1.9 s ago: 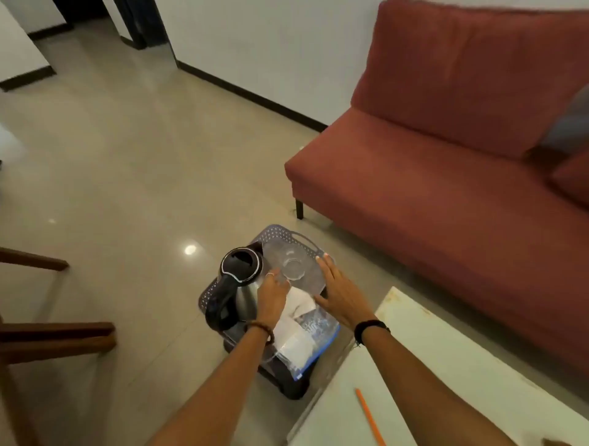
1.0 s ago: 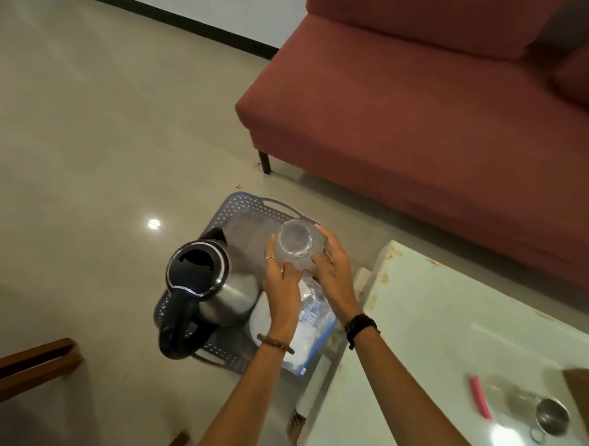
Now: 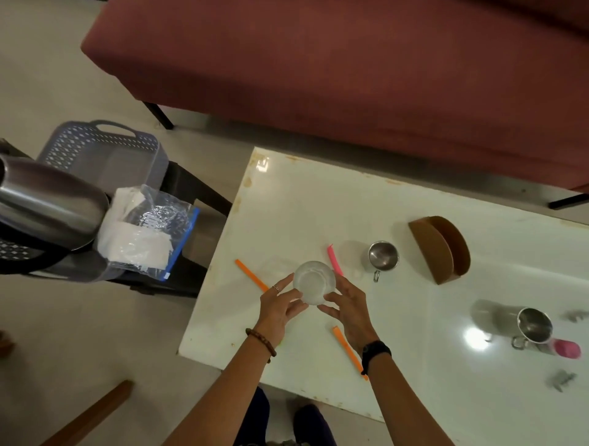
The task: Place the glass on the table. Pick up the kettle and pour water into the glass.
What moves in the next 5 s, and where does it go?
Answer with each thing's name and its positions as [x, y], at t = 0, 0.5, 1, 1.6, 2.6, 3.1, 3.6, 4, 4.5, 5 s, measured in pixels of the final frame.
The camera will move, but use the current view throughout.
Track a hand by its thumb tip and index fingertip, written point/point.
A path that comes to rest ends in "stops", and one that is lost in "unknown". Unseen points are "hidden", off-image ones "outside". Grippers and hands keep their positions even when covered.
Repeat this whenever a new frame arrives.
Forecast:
clear drinking glass: [314, 282] [312, 277] [312, 277] [312, 277] [312, 277] [312, 277] [313, 273] stops
steel electric kettle with black handle: [44, 210] [44, 210] [44, 210] [37, 197] [196, 260] [361, 357] [366, 373] [356, 364] [356, 366] [362, 364]
left hand: [305, 293]/[299, 275] [272, 298]/[266, 287] [57, 315]/[70, 306] [11, 249]/[21, 243] [174, 298]/[158, 280] [310, 305]/[292, 264] [313, 305]/[302, 260] [308, 301]/[302, 261] [310, 299]/[301, 262] [313, 305]/[302, 263]
right hand: [324, 298]/[322, 272] [328, 294]/[332, 278] [90, 293]/[74, 288] outside [142, 348]/[166, 366] [360, 399]/outside [365, 380]/[383, 426] [346, 362]/[362, 398] [338, 346]/[352, 383] [347, 343]/[360, 383]

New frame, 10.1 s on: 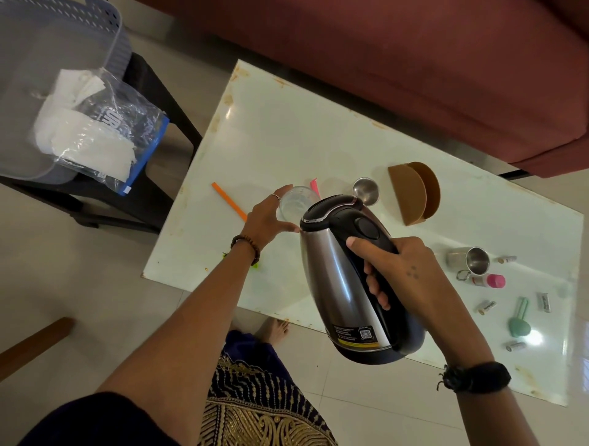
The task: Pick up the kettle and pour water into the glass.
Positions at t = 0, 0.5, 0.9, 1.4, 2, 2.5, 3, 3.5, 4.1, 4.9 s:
steel electric kettle with black handle: [357, 278] [358, 275] [361, 276] [358, 272] [355, 272] [353, 269] [300, 224] outside [1, 41] [4, 92]
left hand: [300, 229]/[290, 188] [298, 230]/[289, 188] [299, 230]/[289, 188] [298, 229]/[289, 188] [297, 227]/[289, 188] [297, 226]/[290, 185] [212, 204]/[217, 177] outside outside outside
right hand: [350, 237]/[364, 272] [350, 234]/[366, 269] [351, 237]/[370, 271] [345, 235]/[364, 267] [339, 234]/[358, 265] [338, 230]/[354, 261] [287, 237]/[290, 280] outside outside outside

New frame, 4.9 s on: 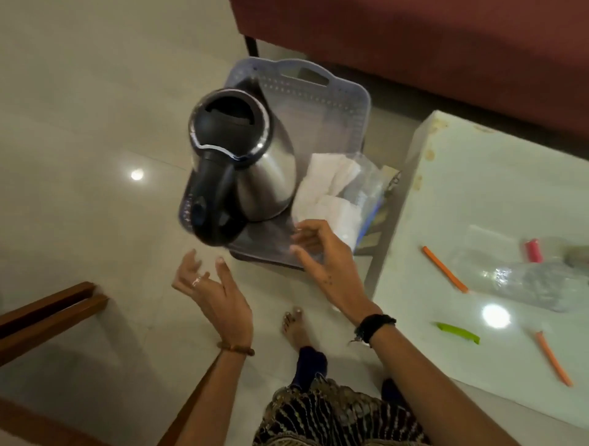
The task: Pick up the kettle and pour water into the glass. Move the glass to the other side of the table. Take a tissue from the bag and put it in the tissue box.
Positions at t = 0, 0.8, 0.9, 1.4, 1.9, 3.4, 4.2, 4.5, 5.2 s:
clear drinking glass: [538, 283] [538, 283] [538, 283] [557, 289] outside outside stops
clear zip bag with blue seal: [339, 198] [339, 198] [339, 198] [339, 198] [339, 198] [339, 198] [339, 198] [339, 198] [460, 237]
left hand: [220, 259]/[192, 250] [528, 321]/[516, 262] [532, 321]/[518, 260] [570, 319]/[587, 270] outside outside [441, 321]/[443, 292] [336, 253]/[347, 208] [462, 233]/[491, 190]
right hand: [290, 247]/[295, 227] [574, 321]/outside [554, 317]/[582, 283] [550, 313]/[582, 273] outside outside [499, 325]/[490, 294] [372, 275]/[364, 230] [521, 252]/[518, 225]

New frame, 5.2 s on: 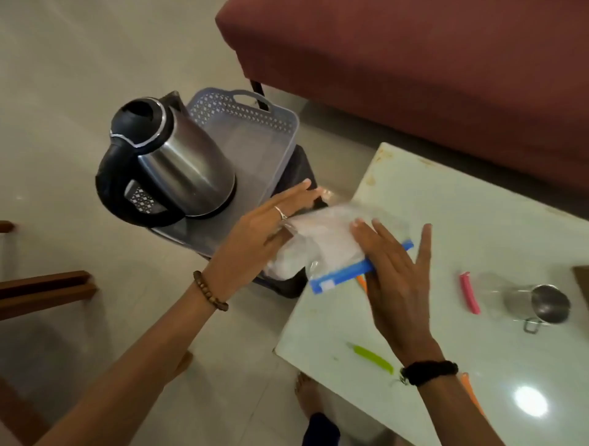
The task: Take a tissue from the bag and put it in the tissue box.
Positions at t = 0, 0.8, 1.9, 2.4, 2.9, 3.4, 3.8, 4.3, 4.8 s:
clear zip bag with blue seal: [336, 241] [550, 394] [520, 376] [521, 379] [526, 382] [522, 368] [506, 341] [525, 328] [524, 335]
left hand: [298, 223]/[318, 186] [588, 369]/outside [548, 379]/[538, 367] [546, 379]/[543, 374] [541, 381]/[550, 377] [526, 376]/[521, 356] [495, 357]/[488, 317] [549, 398]/[560, 333] [515, 387]/[541, 330]
right hand: [359, 250]/[358, 224] outside [558, 395]/[562, 354] [541, 407]/[562, 368] [541, 404]/[553, 366] [550, 393]/[570, 374] [555, 393]/[532, 358] [544, 360]/[549, 354] outside

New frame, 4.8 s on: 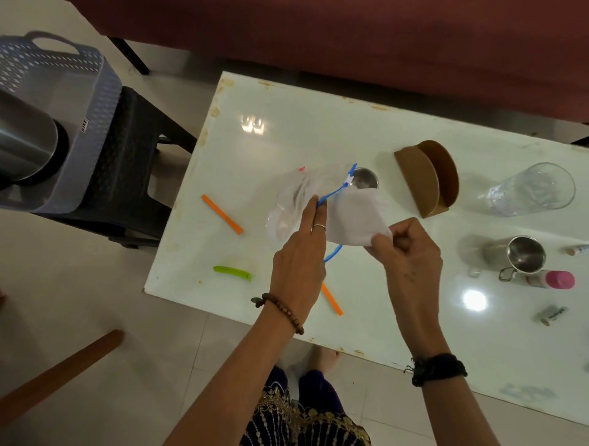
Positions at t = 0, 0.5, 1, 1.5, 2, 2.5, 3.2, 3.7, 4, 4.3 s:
clear zip bag with blue seal: [304, 204] [292, 199] stops
white paper tissue: [356, 217] [420, 251] [371, 263] [386, 265] [383, 278] [375, 269] [372, 260] [387, 245] [433, 193] [455, 166]
left hand: [310, 252]/[318, 197] [320, 253]/[339, 228] [353, 233]/[385, 230] [364, 235]/[374, 225] [322, 236]/[362, 244] [352, 260]/[372, 245] [367, 244]/[373, 231] [372, 224]/[362, 218] [422, 172]/[428, 163] [443, 105]/[438, 139]
right hand: [372, 234]/[381, 244] [430, 266]/[445, 278] [381, 314]/[380, 294] [380, 257]/[392, 234] [409, 269]/[408, 261] [408, 283]/[398, 246] [387, 299]/[389, 247] [426, 283]/[423, 256] [460, 234]/[465, 223] [475, 196]/[487, 190]

